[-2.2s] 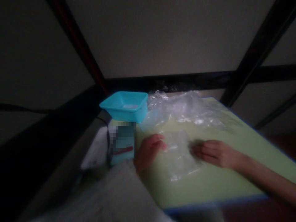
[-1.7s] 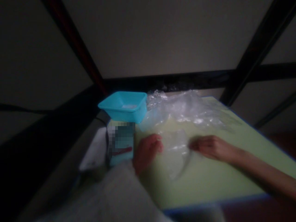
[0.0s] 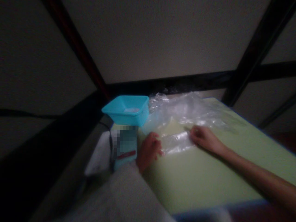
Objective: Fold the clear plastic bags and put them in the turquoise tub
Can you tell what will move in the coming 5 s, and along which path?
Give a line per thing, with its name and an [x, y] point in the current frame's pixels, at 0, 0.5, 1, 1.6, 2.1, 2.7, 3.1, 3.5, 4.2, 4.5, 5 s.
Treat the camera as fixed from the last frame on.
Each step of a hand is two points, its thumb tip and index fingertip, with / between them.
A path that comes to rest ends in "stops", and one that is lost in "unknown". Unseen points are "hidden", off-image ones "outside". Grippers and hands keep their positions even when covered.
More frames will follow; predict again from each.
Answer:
left hand: [160, 143]/[159, 138] [161, 139]/[162, 136] [174, 135]/[175, 132] [175, 140]/[175, 131] [167, 135]/[171, 128] [173, 138]/[178, 134] [191, 154]/[189, 138] [193, 155]/[184, 137] [190, 151]/[179, 135] [180, 149]/[171, 135] [159, 160]/[160, 150]
right hand: [190, 136]/[193, 138] [190, 135]/[189, 132] [191, 136]/[189, 134] [191, 135]/[190, 134] [191, 135]/[190, 130] [191, 133]/[189, 127] [188, 141]/[182, 130] [185, 148]/[180, 133] stops

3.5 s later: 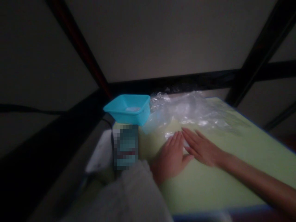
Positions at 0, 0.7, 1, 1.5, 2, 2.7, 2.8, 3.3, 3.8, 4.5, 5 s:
left hand: [193, 156]/[185, 137] [190, 152]/[180, 135] [180, 149]/[172, 135] [159, 160]/[160, 149] [118, 196]/[125, 208] unknown

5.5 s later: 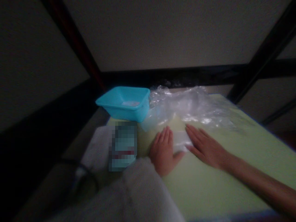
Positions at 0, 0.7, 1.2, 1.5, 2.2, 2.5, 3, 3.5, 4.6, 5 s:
small clear plastic bag: [182, 141] [182, 140] [182, 141] [182, 141] [182, 141] [183, 141] [185, 145] [179, 146] [181, 153] [180, 153]
left hand: [185, 153]/[172, 133] [199, 159]/[183, 134] [195, 158]/[183, 134] [191, 156]/[180, 134] [182, 154]/[173, 132] [174, 153]/[172, 132] [164, 145]/[165, 128] [205, 198]/[205, 166] [204, 199]/[194, 154] [202, 198]/[194, 157]
right hand: [187, 148]/[185, 129] [183, 147]/[179, 132] [185, 148]/[181, 132] [187, 149]/[184, 129] [191, 141]/[186, 129] [198, 130]/[191, 128] [202, 135]/[197, 138] [200, 138]/[199, 146] [203, 168]/[209, 172] [204, 166]/[205, 170]

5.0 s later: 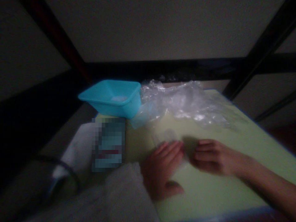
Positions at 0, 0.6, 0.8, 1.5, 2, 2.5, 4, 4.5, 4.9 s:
left hand: [191, 197]/[185, 155] [188, 188]/[190, 161] [189, 198]/[189, 162] [189, 215]/[192, 165] [193, 217]/[191, 161] [193, 210]/[192, 161] [188, 203]/[188, 157] [189, 202]/[189, 158] [182, 204]/[185, 160]
right hand: [194, 165]/[195, 168] [193, 154]/[198, 159] [200, 160]/[196, 162] [200, 169]/[187, 158] [199, 169]/[186, 157] [200, 169]/[186, 157] stops

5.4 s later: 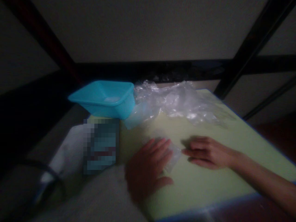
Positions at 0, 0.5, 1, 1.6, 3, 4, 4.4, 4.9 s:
small clear plastic bag: [166, 151] [172, 152] [171, 155] [171, 154] [170, 153] [174, 154] [175, 152] [175, 151]
left hand: [177, 186]/[173, 154] [156, 152]/[158, 145] [149, 142]/[154, 137] [182, 181]/[183, 153] [168, 169]/[170, 174] [193, 200]/[178, 174] [172, 167]/[175, 170] [165, 150]/[166, 156]
right hand: [192, 164]/[182, 155] [196, 163]/[191, 163] [198, 175]/[196, 175] [195, 176]/[197, 178] [196, 171]/[196, 174] [197, 173]/[192, 175] [194, 171]/[188, 166] [181, 147]/[187, 142]

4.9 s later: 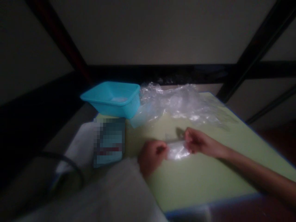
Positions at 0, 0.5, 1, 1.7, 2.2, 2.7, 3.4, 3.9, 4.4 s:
left hand: [168, 149]/[169, 155] [167, 146]/[167, 151] [169, 150]/[165, 148] [169, 152]/[164, 140] [170, 155]/[164, 149] [169, 151]/[163, 138] [167, 150]/[162, 135] [165, 148]/[169, 144] [178, 166]/[174, 144]
right hand: [183, 147]/[190, 142] [182, 144]/[187, 137] [183, 143]/[187, 136] [183, 154]/[181, 149] [181, 159]/[175, 147] [179, 162]/[173, 147] [176, 173]/[171, 143] [176, 173]/[171, 139] [176, 174]/[171, 139]

